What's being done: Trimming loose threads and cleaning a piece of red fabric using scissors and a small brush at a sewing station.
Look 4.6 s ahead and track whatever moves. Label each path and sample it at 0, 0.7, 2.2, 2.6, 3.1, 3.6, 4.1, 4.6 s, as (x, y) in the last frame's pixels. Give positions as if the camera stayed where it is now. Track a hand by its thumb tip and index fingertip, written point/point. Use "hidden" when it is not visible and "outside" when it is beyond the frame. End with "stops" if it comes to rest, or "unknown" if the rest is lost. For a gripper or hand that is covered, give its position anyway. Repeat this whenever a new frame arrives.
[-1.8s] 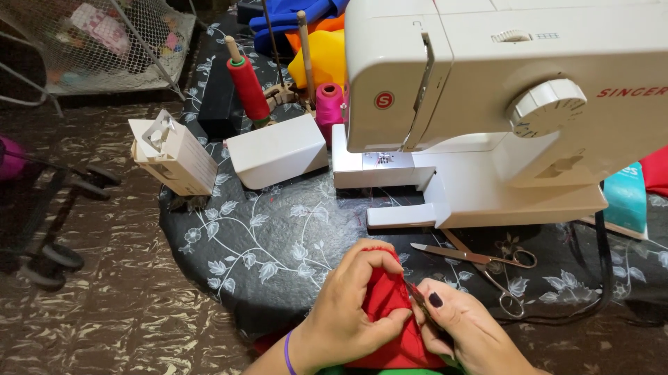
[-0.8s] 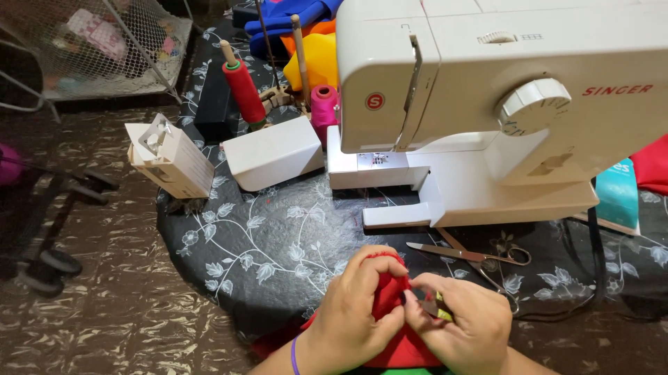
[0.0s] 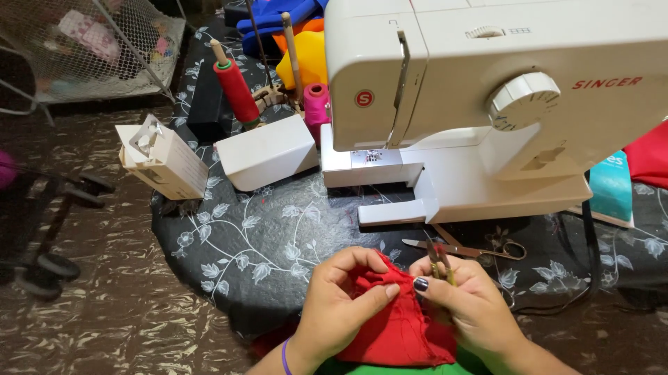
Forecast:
red fabric piece: (395, 323) (396, 326) (396, 334) (392, 341) (383, 341) (389, 346) (403, 350) (401, 354)
yellow thread snips: (440, 265) (447, 276) (460, 271) (437, 285) (453, 291) stops
metal scissors: (468, 251) (468, 251) (468, 251) (468, 251) (468, 251) (502, 279) (478, 344) (453, 365)
left hand: (397, 288)/(383, 275) (404, 299)/(382, 295) (397, 297)/(390, 277) (378, 280)/(377, 275) (373, 291)/(347, 254) (377, 311)/(344, 262) (399, 341)/(361, 298) (402, 354)/(372, 328)
right hand: (417, 283)/(413, 286) (416, 281)/(413, 291) (426, 268)/(418, 274) (429, 275)/(426, 250) (526, 305)/(488, 266) (540, 322)/(518, 268) outside/(473, 335) outside/(453, 345)

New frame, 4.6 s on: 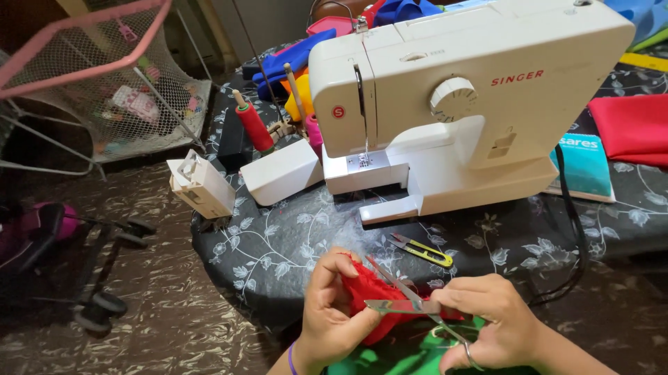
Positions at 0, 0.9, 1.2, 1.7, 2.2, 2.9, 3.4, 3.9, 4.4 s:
red fabric piece: (380, 299) (386, 306) (389, 306) (390, 306) (393, 310) (395, 313) (392, 317) stops
left hand: (382, 301)/(355, 280) (392, 304)/(363, 284) (394, 308)/(363, 286) (401, 310)/(366, 297) (410, 310)/(381, 296) (387, 295)/(354, 283) (388, 297)/(352, 285) (394, 298)/(349, 288) (394, 297)/(351, 288)
right hand: outside/(433, 302) (436, 364)/(440, 308) (433, 346)/(442, 313) (440, 374)/(440, 308) (423, 357)/(440, 305) (434, 366)/(444, 307) (427, 371)/(438, 308) (422, 363)/(439, 311) (424, 360)/(437, 314)

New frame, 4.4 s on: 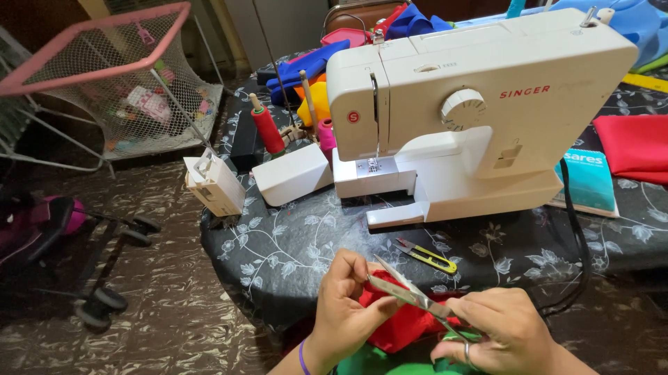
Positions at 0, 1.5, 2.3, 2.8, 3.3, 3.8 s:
red fabric piece: (399, 317) (393, 299) (394, 289) (394, 287) (383, 282) (387, 287)
metal scissors: (431, 305) (454, 242) (473, 264) (469, 244) (489, 247) (489, 247)
left hand: (403, 294)/(361, 284) (397, 277)/(401, 277) (374, 258)/(376, 278) (376, 256)/(357, 282) (364, 254)/(346, 253) (378, 258)/(352, 257)
right hand: (428, 359)/(443, 315) (419, 288)/(447, 284) (501, 310)/(502, 269) (488, 277)/(471, 259) (447, 268)/(454, 270) (412, 272)/(406, 260)

